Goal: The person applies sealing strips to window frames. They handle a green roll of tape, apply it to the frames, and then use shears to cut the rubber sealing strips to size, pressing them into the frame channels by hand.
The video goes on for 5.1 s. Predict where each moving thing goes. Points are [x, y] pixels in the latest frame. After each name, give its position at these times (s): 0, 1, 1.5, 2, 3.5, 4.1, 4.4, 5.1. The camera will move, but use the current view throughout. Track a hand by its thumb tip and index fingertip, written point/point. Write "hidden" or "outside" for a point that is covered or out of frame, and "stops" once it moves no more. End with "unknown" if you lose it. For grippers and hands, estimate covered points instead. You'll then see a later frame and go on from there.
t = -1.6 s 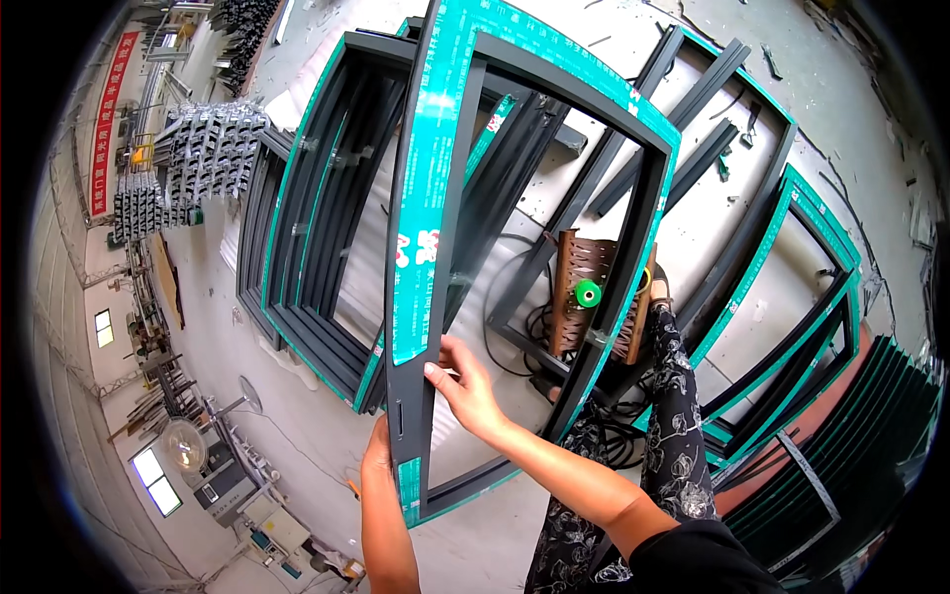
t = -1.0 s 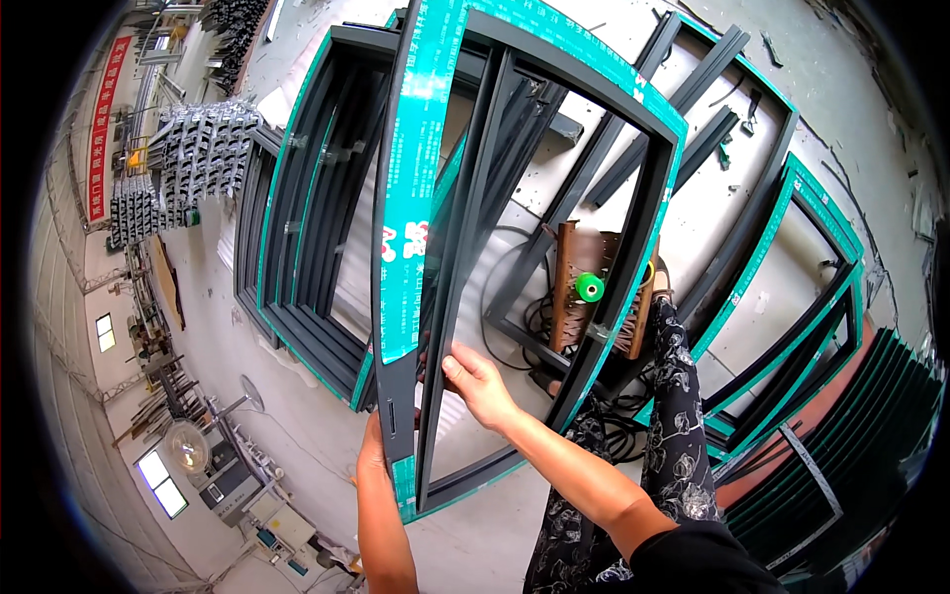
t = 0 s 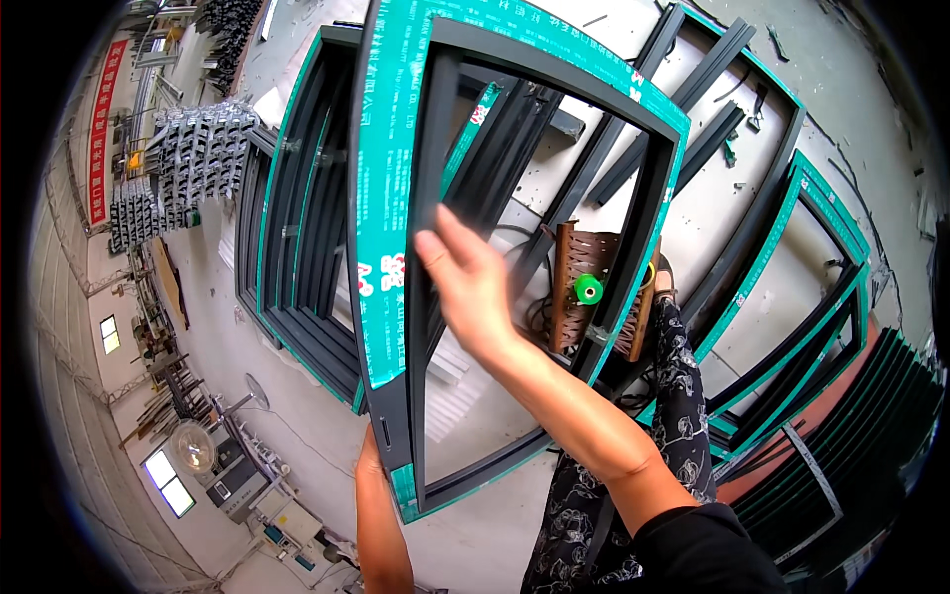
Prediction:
bundle of black window frames with teal film: [512, 252] [486, 299] [474, 310] [475, 319] [501, 251] [493, 309] [477, 385] [544, 319]
left hand: [391, 397]/[407, 400] [390, 380]/[404, 381] [388, 374]/[404, 378] [344, 404]/[376, 384] [419, 437]/[368, 428] [435, 438]/[380, 422] [432, 417]/[395, 398] [442, 432]/[392, 411]
right hand: [424, 234]/[428, 199] [407, 354]/[401, 352] [406, 362]/[398, 352] [407, 372]/[400, 361] [422, 150]/[422, 167] [539, 284]/[518, 285] [491, 385]/[464, 384] [584, 368]/[587, 342]

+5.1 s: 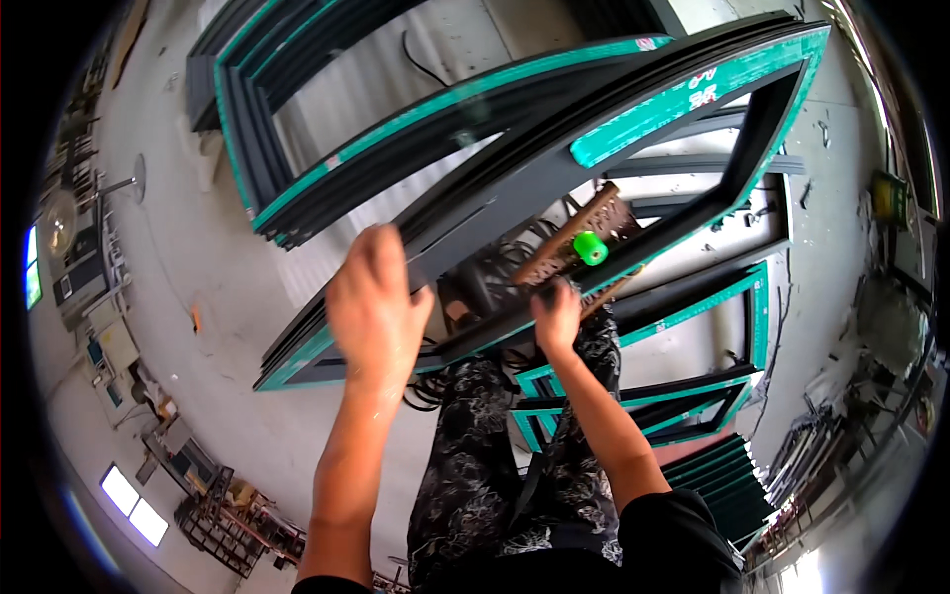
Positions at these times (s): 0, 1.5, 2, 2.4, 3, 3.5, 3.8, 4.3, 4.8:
bundle of black window frames with teal film: [564, 230] [631, 342] [657, 294] [650, 325] [689, 366] [689, 366] [689, 366] [689, 366] [708, 304]
green tape roll: [589, 248] [685, 265] [765, 389] [731, 467] [703, 516] [661, 531] [650, 335] [656, 197] [656, 147]
left hand: [412, 286]/[386, 225] [622, 435]/[555, 423] [558, 403]/[510, 377] [588, 440]/[564, 400] [656, 569]/[655, 558] [601, 412]/[602, 416] [667, 328]/[675, 311] [636, 244]/[633, 245] [650, 455]/[646, 452]
right hand: [537, 299]/[556, 277] [713, 260]/[663, 271] [797, 397]/[770, 373] [783, 492]/[739, 436] [796, 453]/[715, 442] [700, 517]/[671, 496] [720, 420]/[693, 426] [799, 350]/[800, 340] [621, 255]/[641, 213]

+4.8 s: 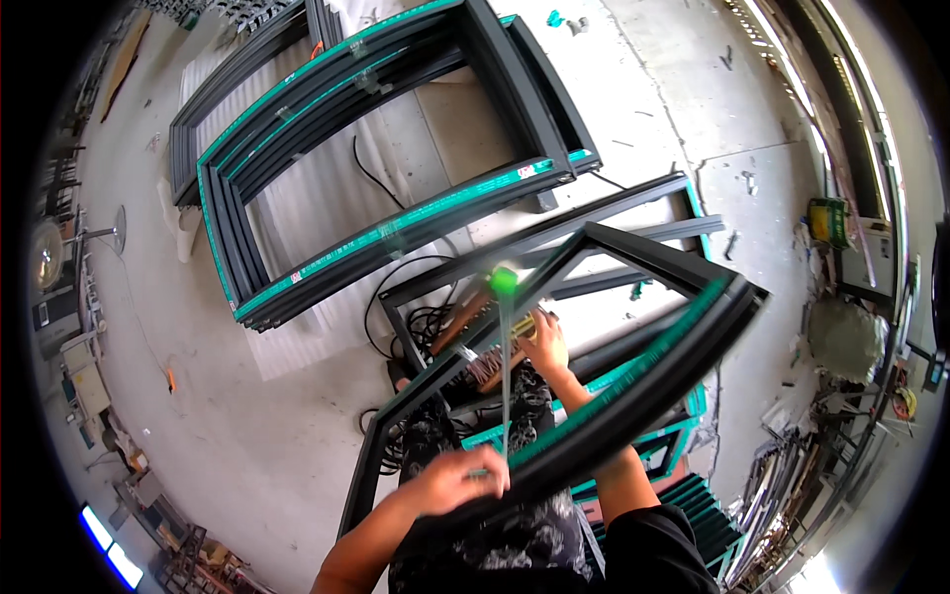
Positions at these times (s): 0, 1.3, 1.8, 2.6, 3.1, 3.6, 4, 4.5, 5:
bundle of black window frames with teal film: [542, 386] [490, 480] [493, 445] [538, 398] [538, 398] [538, 398] [541, 403] [542, 397] [532, 403]
green tape roll: [503, 281] [612, 585] [464, 415] [493, 407] [529, 408] [549, 409] [594, 470] [624, 541] [502, 423]
left hand: [502, 484]/[500, 483] [574, 519]/[574, 517] [523, 540]/[531, 520] [499, 400]/[493, 384] [529, 387]/[544, 378] [537, 403]/[533, 398] [569, 494]/[529, 431] [560, 475]/[539, 423] [527, 456]/[514, 406]
right hand: [521, 341]/[535, 306] [604, 593]/[609, 558] [451, 428]/[475, 398] [572, 411]/[569, 397] [532, 405]/[528, 398] [556, 405]/[548, 403] [602, 466]/[592, 448] [615, 562]/[614, 516] [520, 419]/[513, 401]

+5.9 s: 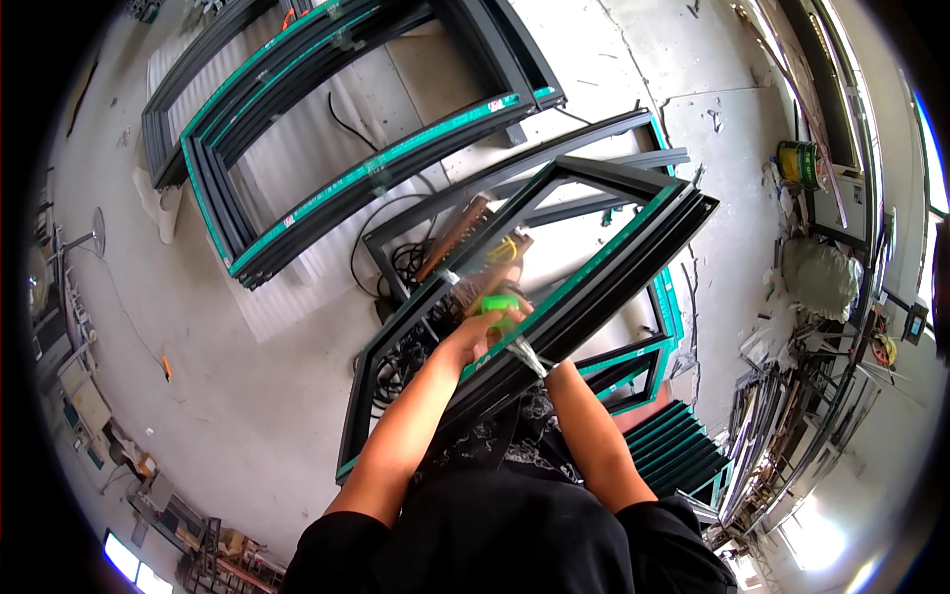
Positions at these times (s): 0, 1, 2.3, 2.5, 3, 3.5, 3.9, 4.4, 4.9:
bundle of black window frames with teal film: [515, 312] [495, 319] [488, 325] [490, 313] [501, 309] [502, 311] [499, 290] [437, 233] [467, 242]
green tape roll: [499, 312] [542, 397] [512, 355] [500, 445] [638, 365] [552, 349] [512, 310] [472, 271] [472, 271]
left hand: [510, 311]/[520, 309] [527, 366]/[507, 321] [510, 310]/[522, 314] [497, 289]/[509, 300] [484, 301]/[478, 309] [487, 387]/[457, 373] [464, 356]/[436, 344] [348, 284]/[351, 290] [394, 314]/[384, 312]
right hand: [509, 308]/[500, 291] [531, 417]/[549, 368] [482, 379]/[517, 337] [526, 479]/[494, 419] [665, 351]/[637, 355] [561, 333]/[551, 340] [492, 290]/[495, 299] [482, 283]/[482, 282] [498, 276]/[488, 274]

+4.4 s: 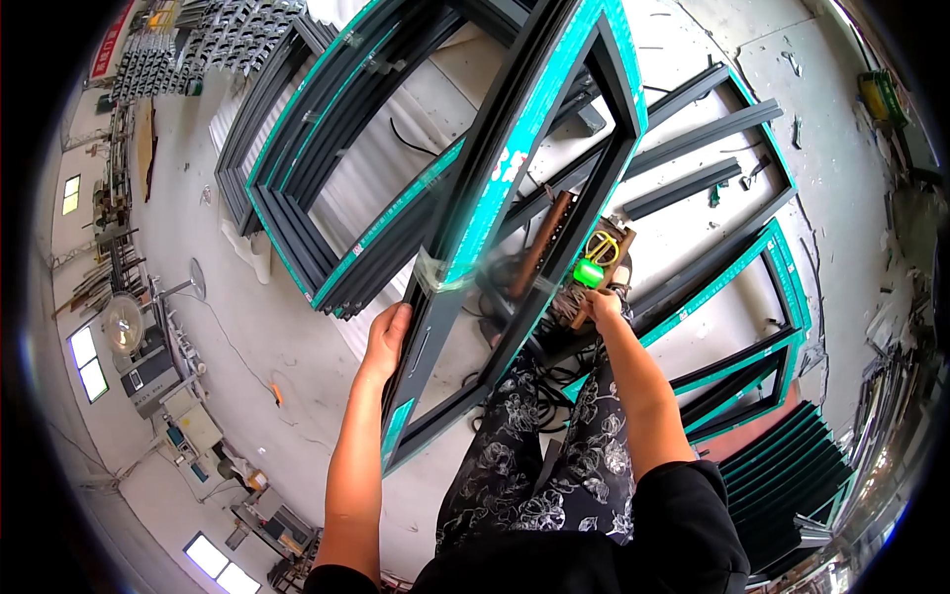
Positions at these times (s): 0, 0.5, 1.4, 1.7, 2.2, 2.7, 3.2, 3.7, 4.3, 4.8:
bundle of black window frames with teal film: [512, 238] [537, 247] [549, 339] [569, 350] hidden hidden hidden [145, 336] [203, 354] [150, 323]
left hand: [403, 306]/[416, 311] [456, 337]/[454, 333] [400, 550]/[429, 539] outside unknown
right hand: [585, 291]/[586, 289] [588, 281]/[579, 280] [630, 246]/[573, 243] [557, 198]/[503, 214] outside unknown

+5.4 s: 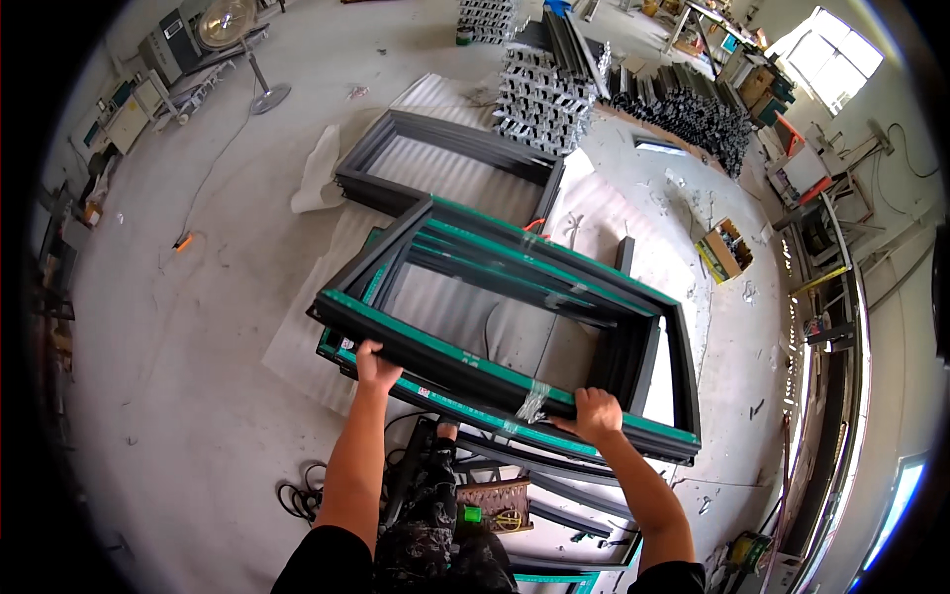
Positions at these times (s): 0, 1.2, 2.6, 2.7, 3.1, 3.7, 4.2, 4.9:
bundle of black window frames with teal film: [512, 324] [548, 326] [572, 350] [575, 350] [574, 348] [611, 397] [602, 424] [602, 424]
left hand: [379, 344]/[383, 330] [409, 404]/[417, 380] [401, 404]/[411, 383] [406, 404]/[416, 384] [409, 406]/[420, 387] [395, 399]/[406, 378] [398, 456]/[385, 445] [527, 486]/[522, 481]
right hand: [555, 419]/[583, 404] [502, 440]/[518, 431] [619, 458]/[606, 443] [621, 454]/[610, 439] [621, 450]/[613, 440] [585, 459]/[569, 457] outside outside

